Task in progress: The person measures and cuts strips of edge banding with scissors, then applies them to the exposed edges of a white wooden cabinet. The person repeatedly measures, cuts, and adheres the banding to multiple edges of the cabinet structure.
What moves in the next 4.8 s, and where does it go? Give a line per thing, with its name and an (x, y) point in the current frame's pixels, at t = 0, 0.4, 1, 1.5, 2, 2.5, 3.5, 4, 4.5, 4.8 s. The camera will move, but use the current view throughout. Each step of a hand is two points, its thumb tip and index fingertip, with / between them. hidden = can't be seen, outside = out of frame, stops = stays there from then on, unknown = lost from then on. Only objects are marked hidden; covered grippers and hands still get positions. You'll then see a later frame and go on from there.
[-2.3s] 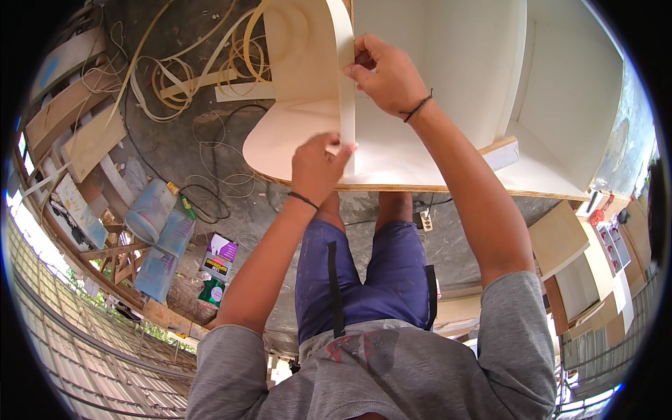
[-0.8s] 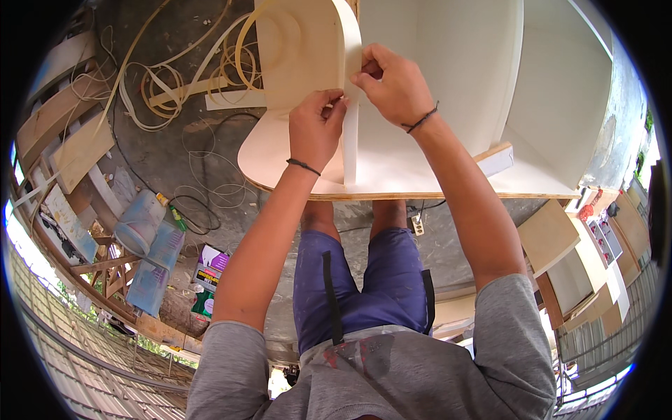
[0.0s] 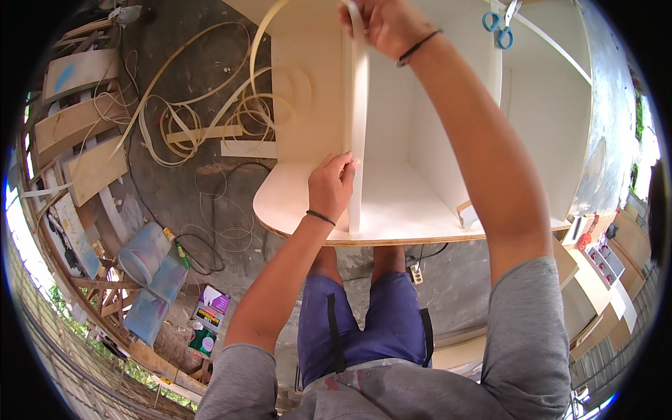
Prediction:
long cream edge banding strip: (355, 26) (350, 18) (360, 18) outside outside outside outside outside outside outside
left hand: (354, 164)/(350, 157) (355, 164)/(352, 156) (367, 125)/(348, 109) (360, 131)/(343, 115) (360, 132)/(346, 114) (359, 134)/(343, 116) (358, 23)/(353, 29) outside outside outside
right hand: (350, 10)/(342, 11) outside outside outside outside outside outside outside outside outside

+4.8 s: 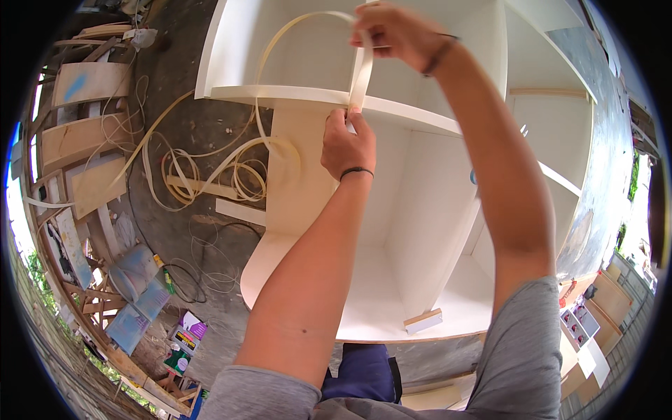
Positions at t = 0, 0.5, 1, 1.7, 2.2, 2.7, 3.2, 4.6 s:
long cream edge banding strip: (360, 37) (360, 42) (374, 47) (371, 51) (370, 44) (375, 35) (361, 40) (368, 40)
blue-handled scissors: (494, 157) (494, 157) (494, 157) (494, 157) (494, 157) (494, 157) (500, 186) (500, 178)
left hand: (351, 111)/(350, 123) (356, 108)/(351, 117) (357, 106)/(352, 118) (353, 106)/(347, 110) (349, 95)/(346, 92) (352, 100)/(352, 97) (352, 91)/(351, 92) (356, 95)/(357, 94)
right hand: (355, 22)/(351, 25) (347, 25)/(351, 8) (363, 7)/(370, 2) (371, 61)/(364, 52) (366, 53)/(367, 44) (370, 55)/(374, 39) (492, 171)/(494, 170) (490, 182)/(501, 155)

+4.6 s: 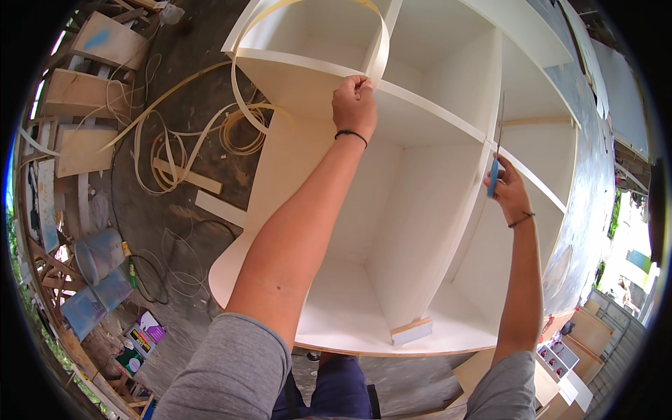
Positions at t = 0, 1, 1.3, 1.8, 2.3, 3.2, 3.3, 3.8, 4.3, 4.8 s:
long cream edge banding strip: (383, 40) (384, 43) (384, 42) (383, 43) (379, 42) (259, 85) stops
blue-handled scissors: (497, 157) (406, 96) (406, 95) (405, 96) (400, 94) (444, 174) (446, 174) (447, 172) (334, 296) (255, 311)
left hand: (366, 82)/(367, 84) (369, 80)/(354, 84) (370, 82)/(355, 84) (370, 80)/(355, 85) (371, 81)/(356, 85) (362, 85)/(354, 93) (361, 82)/(352, 92) (337, 153)/(328, 158) (309, 309)/(312, 284) (264, 306)/(255, 293)
right hand: (483, 178)/(492, 157) (411, 117)/(413, 97) (410, 117)/(413, 100) (408, 120)/(413, 105) (401, 118)/(409, 105) (438, 190)/(452, 167) (438, 189)/(453, 167) (441, 185)/(453, 160) (331, 317)/(356, 280) (273, 334)/(278, 310)

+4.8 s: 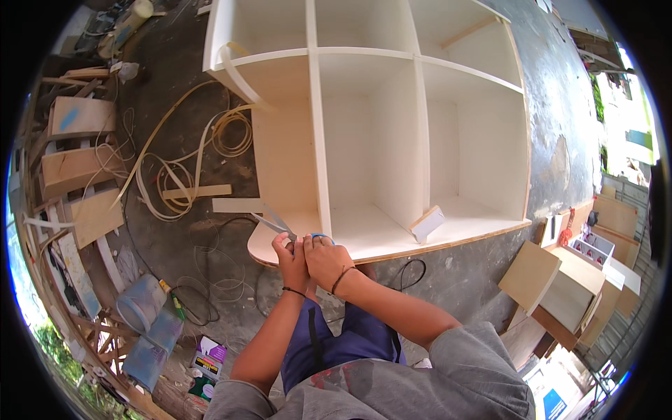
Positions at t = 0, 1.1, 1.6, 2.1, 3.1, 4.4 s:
blue-handled scissors: (292, 235) (244, 252) (249, 252) (263, 297) (284, 308) (268, 312)
small wooden block with white pad: (427, 224) (348, 243) (338, 255) (333, 250) (313, 68) (325, 179)
left hand: (299, 240)/(289, 234) (240, 250)/(245, 250) (245, 248)/(250, 246) (255, 293)/(264, 290) (274, 302)/(283, 300) (262, 305)/(268, 304)
right hand: (314, 257)/(311, 236) (342, 252)/(352, 234) (333, 260)/(346, 246) (329, 256)/(340, 242) (313, 76)/(329, 65) (321, 187)/(335, 171)

